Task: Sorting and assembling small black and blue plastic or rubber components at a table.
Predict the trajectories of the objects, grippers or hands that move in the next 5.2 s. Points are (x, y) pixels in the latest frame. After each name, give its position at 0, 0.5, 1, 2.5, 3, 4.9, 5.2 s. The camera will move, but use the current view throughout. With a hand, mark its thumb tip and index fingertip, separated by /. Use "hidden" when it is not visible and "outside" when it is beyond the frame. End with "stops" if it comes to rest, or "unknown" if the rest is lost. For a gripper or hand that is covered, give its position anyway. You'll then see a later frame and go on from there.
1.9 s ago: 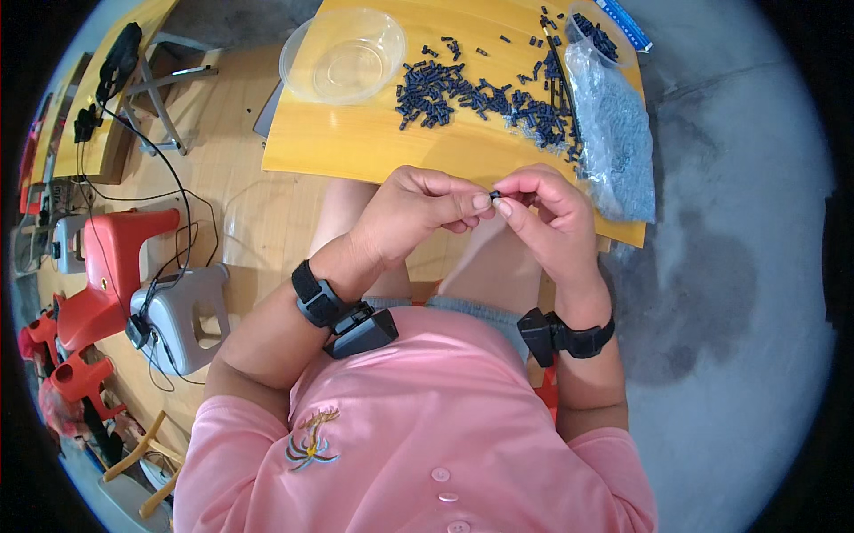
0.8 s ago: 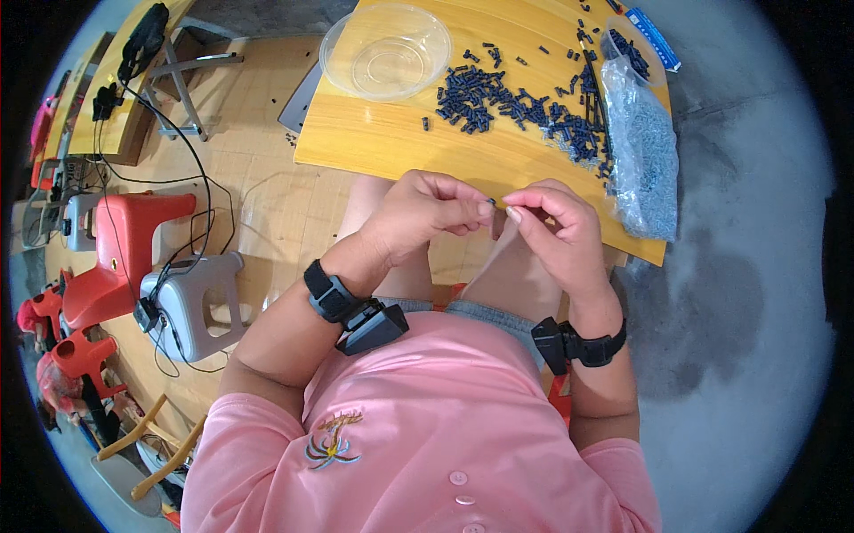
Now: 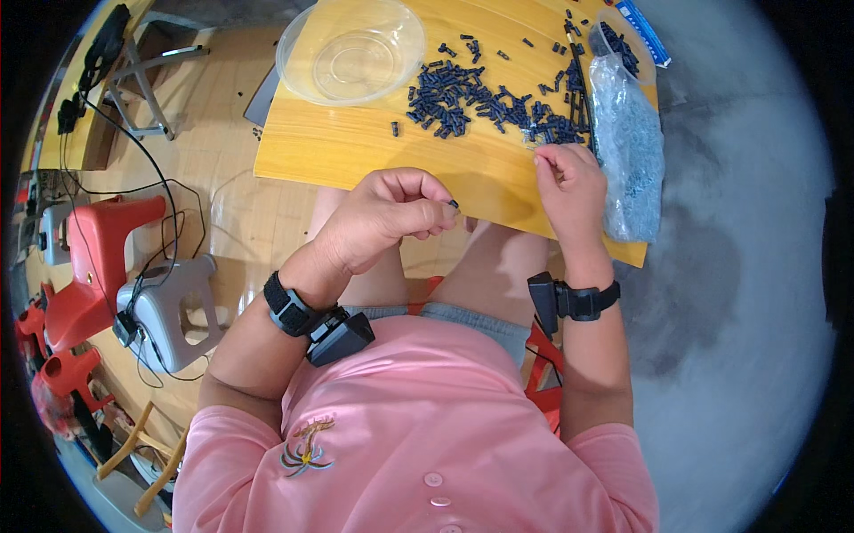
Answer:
small black plastic connector: (454, 204) (465, 196) (486, 214) (505, 252) (505, 256) (510, 257) (492, 235)
tiny silver-blue spring: hidden hidden (537, 178) (512, 251) (512, 253) (516, 255) hidden
left hand: (446, 207)/(445, 205) (457, 205)/(458, 200) (480, 223)/(482, 212) (496, 266)/(500, 252) (500, 269)/(500, 256) (503, 273)/(508, 255) (492, 244)/(496, 234)
right hand: (543, 160)/(543, 155) (533, 159)/(536, 155) (536, 183)/(542, 181) (520, 255)/(520, 244) (518, 255)/(518, 245) (521, 265)/(519, 249) (490, 258)/(493, 227)

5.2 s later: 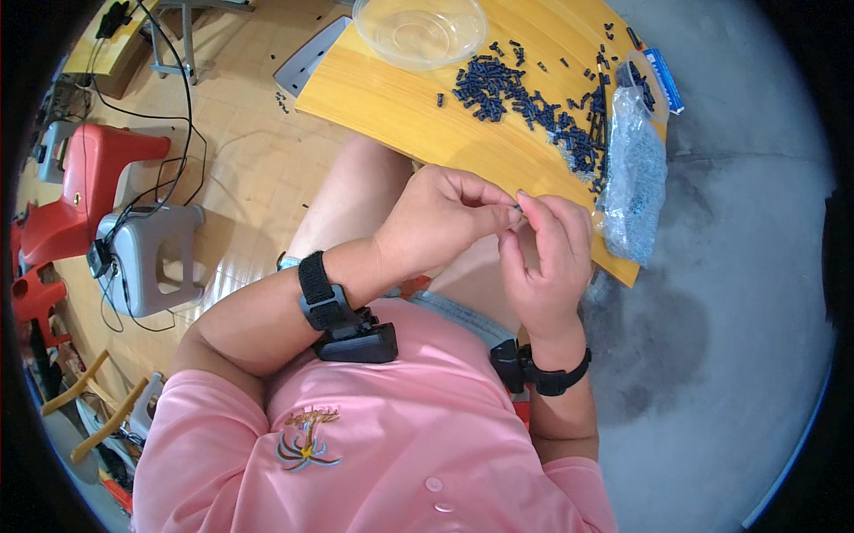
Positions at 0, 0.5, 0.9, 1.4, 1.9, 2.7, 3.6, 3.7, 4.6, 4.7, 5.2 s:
small black plastic connector: (516, 208) (485, 184) (459, 165) (427, 144) (417, 145) (410, 138) (513, 209) (522, 218) (526, 234) (526, 234) (519, 229)
small black plastic cap: (439, 100) (439, 100) (439, 100) (439, 100) (439, 100) hidden (546, 204) (551, 217) (540, 235) (539, 235) (528, 232)
tiny silver-blue spring: hidden hidden hidden (430, 144) (419, 145) (413, 137) (516, 209) (526, 219) hidden hidden hidden
left hand: (517, 215)/(519, 210) (499, 205)/(501, 204) (450, 167)/(459, 167) (419, 153)/(427, 150) (416, 154)/(425, 153) (405, 144)/(413, 144) (504, 217)/(509, 207) (512, 232)/(517, 219) (515, 245)/(519, 234) (518, 245)/(521, 234) (514, 238)/(516, 227)
right hand: (510, 231)/(523, 196) (500, 220)/(506, 184) (457, 186)/(456, 154) (432, 165)/(435, 135) (432, 167)/(431, 141) (452, 104)/(458, 104) (554, 200)/(552, 187) (558, 213)/(558, 202) (546, 226)/(549, 225) (546, 224)/(550, 226) (534, 220)/(538, 225)

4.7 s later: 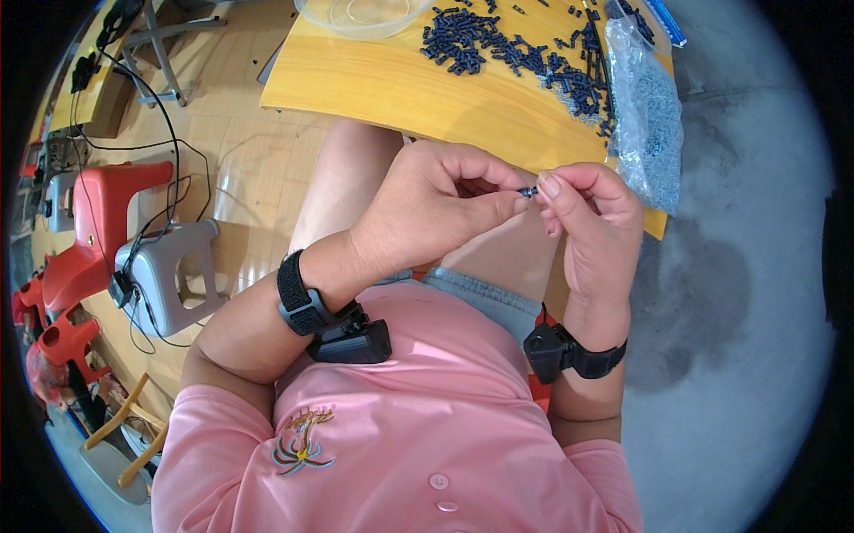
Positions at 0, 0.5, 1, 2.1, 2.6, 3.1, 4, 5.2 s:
small black plastic connector: (524, 192) (514, 187) (501, 173) (503, 175) (499, 178) (490, 174) (502, 155) (499, 167)
small black plastic cap: (535, 191) (521, 188) hidden (511, 171) (501, 176) (490, 173) (500, 147) (502, 159)
left hand: (516, 206)/(519, 193) (509, 198)/(511, 185) (490, 179)/(496, 171) (493, 189)/(500, 177) (492, 190)/(499, 178) (481, 185)/(490, 173) (488, 168)/(497, 171) (487, 176)/(500, 182)
right hand: (544, 177)/(550, 179) (529, 174)/(536, 179) (515, 158)/(518, 163) (522, 183)/(520, 160) (517, 182)/(517, 163) (503, 174)/(500, 160) (482, 195)/(502, 139) (487, 188)/(511, 141)

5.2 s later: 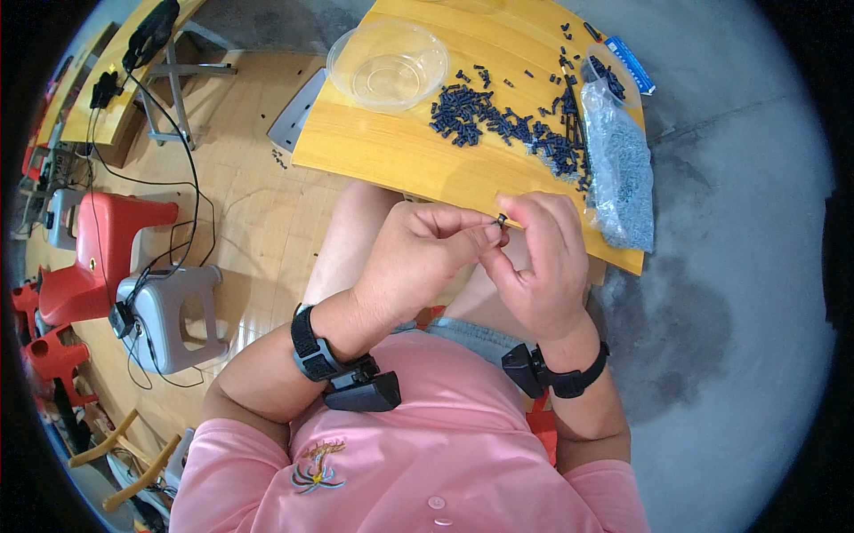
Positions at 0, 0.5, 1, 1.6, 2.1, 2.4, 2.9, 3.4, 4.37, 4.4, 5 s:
small black plastic connector: (499, 224) (495, 239) hidden hidden hidden hidden (550, 168) hidden hidden hidden hidden
small black plastic cap: (503, 217) hidden hidden hidden hidden hidden (552, 161) hidden hidden hidden hidden
left hand: (490, 231)/(500, 235) (486, 242)/(493, 250) (491, 259)/(499, 264) (508, 285)/(519, 287) (502, 234)/(512, 236) (513, 231)/(522, 228) (523, 175)/(524, 183) (467, 141)/(467, 145) (463, 134)/(466, 137) stops
right hand: (490, 241)/(509, 203) (492, 262)/(516, 253) (490, 276)/(513, 265) (510, 294)/(537, 286) (505, 252)/(520, 216) (509, 246)/(520, 211) (549, 179)/(556, 151) (621, 95)/(622, 90) (535, 208)/(538, 201) (535, 208)/(538, 200) (551, 138)/(553, 132)

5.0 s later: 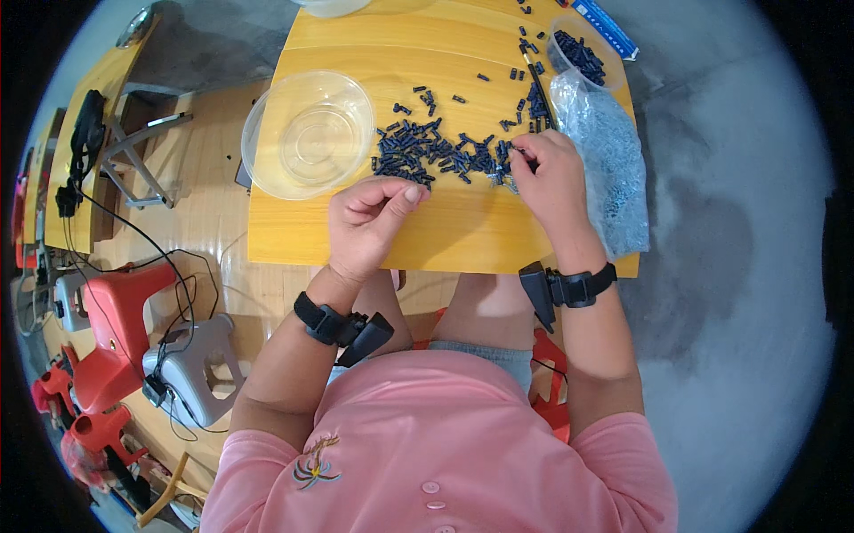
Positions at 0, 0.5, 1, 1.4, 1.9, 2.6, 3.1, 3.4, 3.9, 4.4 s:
small black plastic connector: hidden hidden hidden (485, 214) (478, 256) (476, 270) (477, 280) (477, 274) (464, 266) (455, 256)
left hand: (413, 191)/(420, 193) (417, 195)/(422, 195) (419, 195)/(422, 197) (439, 214)/(440, 206) (461, 250)/(464, 242) (454, 260)/(466, 255) (467, 279)/(469, 278) (468, 278)/(472, 278) (456, 269)/(462, 266) (448, 259)/(455, 254)
right hand: (519, 154)/(520, 146) (509, 151)/(513, 144) (510, 148)/(513, 141) (491, 224)/(498, 212) (481, 266)/(489, 256) (484, 282)/(488, 269) (488, 285)/(485, 276) (486, 281)/(486, 271) (492, 247)/(493, 239) (498, 188)/(500, 188)

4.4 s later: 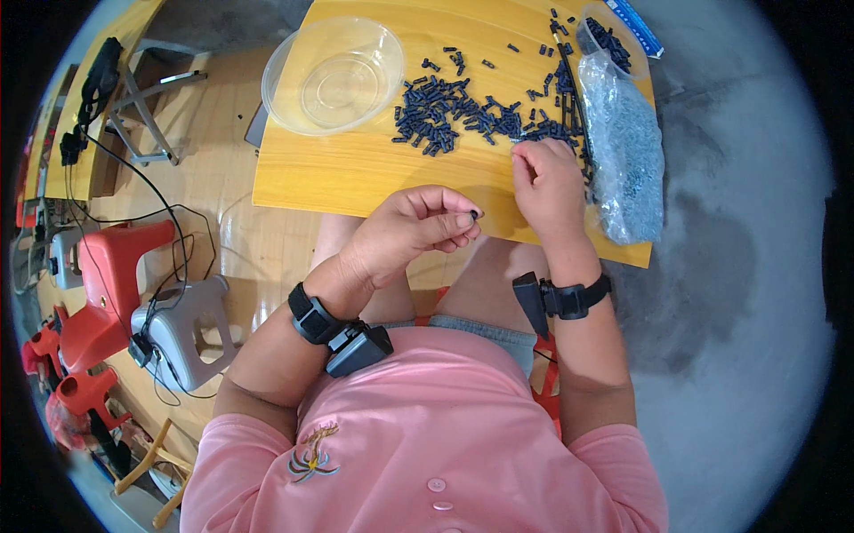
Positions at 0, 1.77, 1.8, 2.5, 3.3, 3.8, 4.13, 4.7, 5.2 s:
small black plastic connector: (474, 215) (474, 206) (473, 207) (496, 231) (503, 246) (489, 223) (489, 222) (489, 226) (485, 231)
tiny silver-blue spring: hidden hidden hidden (522, 200) (506, 243) (490, 221) (491, 220) (490, 224) hidden
left hand: (466, 216)/(473, 213) (466, 209)/(472, 207) (466, 209)/(472, 207) (490, 236)/(495, 228) (500, 252)/(504, 239) (488, 230)/(490, 223) (478, 227)/(486, 221) (478, 235)/(485, 230) (486, 242)/(484, 237)
right hand: (521, 155)/(523, 155) (513, 156)/(518, 157) (512, 157)/(517, 158) (531, 205)/(527, 191) (513, 247)/(509, 235) (489, 260)/(490, 221) (491, 247)/(501, 222) (493, 248)/(502, 226) (493, 252)/(498, 236)

